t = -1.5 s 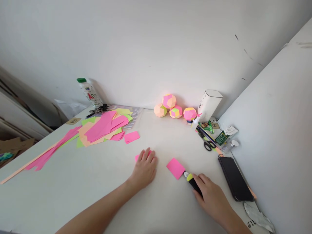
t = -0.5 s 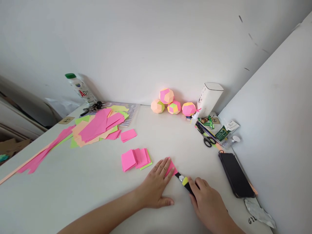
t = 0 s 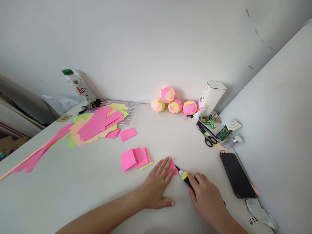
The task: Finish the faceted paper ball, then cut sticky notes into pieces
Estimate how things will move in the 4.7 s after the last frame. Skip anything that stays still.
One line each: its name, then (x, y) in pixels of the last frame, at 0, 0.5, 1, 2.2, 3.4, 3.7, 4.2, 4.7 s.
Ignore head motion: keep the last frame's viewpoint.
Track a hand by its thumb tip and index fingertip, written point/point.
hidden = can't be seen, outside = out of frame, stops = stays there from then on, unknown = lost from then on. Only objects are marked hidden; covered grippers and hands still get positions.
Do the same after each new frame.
black and yellow utility knife: (186, 177) (183, 169) (190, 162) (191, 164) (196, 174) (195, 179) stops
folded pink sticky note: (172, 168) (173, 168) (170, 167) (166, 168) (168, 160) stops
left hand: (176, 208)/(178, 168) (176, 207)/(178, 168) (166, 172)/(166, 166) (163, 172)/(164, 174) (166, 167)/(170, 161) (166, 167)/(170, 157) (166, 167)/(170, 158) (166, 164)/(167, 162)
right hand: (193, 186)/(187, 173) (189, 176)/(184, 165) (195, 170)/(192, 159) (197, 171)/(193, 160) (204, 183)/(195, 170) (205, 187)/(194, 173) stops

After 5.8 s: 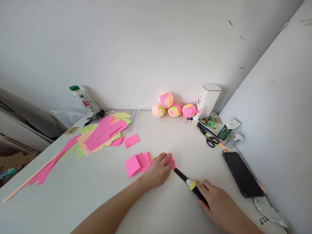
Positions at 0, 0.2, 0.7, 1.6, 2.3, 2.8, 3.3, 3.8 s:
black and yellow utility knife: (193, 186) (192, 187) (190, 185) (187, 176) (184, 167) (188, 174) stops
small pink paper square: hidden hidden hidden hidden hidden hidden (168, 156) (165, 141)
left hand: (170, 168)/(175, 163) (170, 168)/(175, 163) (169, 170)/(174, 164) (166, 166)/(168, 167) (166, 166)/(168, 167) (172, 171)/(171, 162) (164, 159)/(168, 158) (161, 151)/(168, 147)
right hand: (203, 198)/(192, 183) (200, 200)/(191, 184) (198, 196)/(190, 181) (194, 185)/(189, 172) (190, 175)/(186, 163) (196, 183)/(189, 170) stops

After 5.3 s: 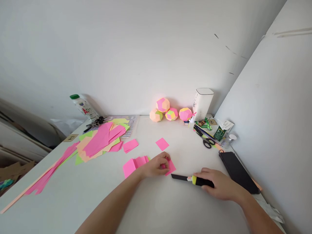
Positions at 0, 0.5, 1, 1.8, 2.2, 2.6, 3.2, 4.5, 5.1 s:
black and yellow utility knife: (194, 180) (194, 177) (194, 179) (189, 175) (186, 171) (182, 167) (184, 171) (188, 177) (194, 180)
left hand: (167, 172)/(166, 172) (166, 170)/(164, 171) (166, 171)/(166, 173) (167, 172)/(166, 174) (169, 171)/(165, 174) (169, 172)/(165, 174) (169, 172)/(165, 171) (164, 161)/(171, 160) (168, 172)/(168, 168)
right hand: (206, 187)/(192, 176) (203, 184)/(192, 172) (204, 187)/(192, 174) (197, 182)/(189, 170) (192, 177)/(186, 166) (188, 174)/(183, 163) (192, 178)/(185, 166) (198, 185)/(188, 172) (205, 187)/(192, 175)

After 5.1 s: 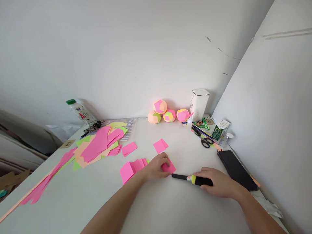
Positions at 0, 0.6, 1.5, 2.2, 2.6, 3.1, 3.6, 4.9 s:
folded pink sticky note: (169, 167) (169, 168) (169, 169) (168, 165) (162, 146) stops
folded green sticky note: (148, 161) (148, 161) (148, 161) (148, 161) (148, 161) (148, 161) (151, 169) (167, 169)
left hand: (168, 173)/(167, 169) (169, 175)/(166, 173) (168, 163)/(163, 168) (165, 169)/(165, 169) (156, 151)/(160, 149) (140, 168)/(141, 162) (149, 176)/(151, 164) (163, 168)/(165, 168)
right hand: (205, 187)/(191, 175) (204, 186)/(191, 175) (208, 188)/(193, 178) (200, 182)/(189, 170) (200, 183)/(190, 172) (202, 184)/(190, 173) (202, 184)/(190, 173) (204, 186)/(190, 175)

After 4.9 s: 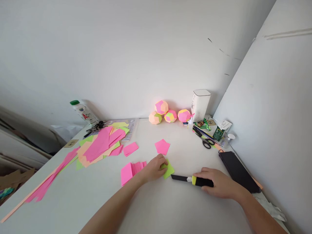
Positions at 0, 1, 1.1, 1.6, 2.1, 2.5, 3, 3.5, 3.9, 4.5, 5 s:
left hand: (164, 168)/(166, 169) (170, 177)/(165, 171) stops

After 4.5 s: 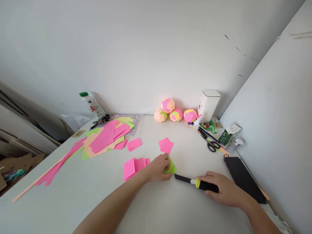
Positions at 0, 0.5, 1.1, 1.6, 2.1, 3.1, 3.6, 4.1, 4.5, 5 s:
black and yellow utility knife: (197, 183) (197, 183) (196, 182) (195, 183) (195, 185) (192, 184) (193, 183) (190, 180) (187, 175) (185, 172)
left hand: (170, 175)/(166, 172) (171, 175)/(166, 172) (171, 175)/(166, 171) (172, 176)/(166, 171) (171, 174)/(171, 165) (171, 176)/(170, 166) (171, 176)/(170, 166) (171, 176)/(169, 167) (171, 177)/(166, 172) (171, 177)/(167, 172)
right hand: (208, 191)/(195, 178) (207, 191)/(195, 178) (208, 191)/(195, 177) (206, 193)/(194, 178) (204, 193)/(193, 180) (202, 193)/(192, 179) (203, 192)/(193, 179) (199, 188)/(191, 175) (195, 182)/(188, 171) (191, 179)/(186, 167)

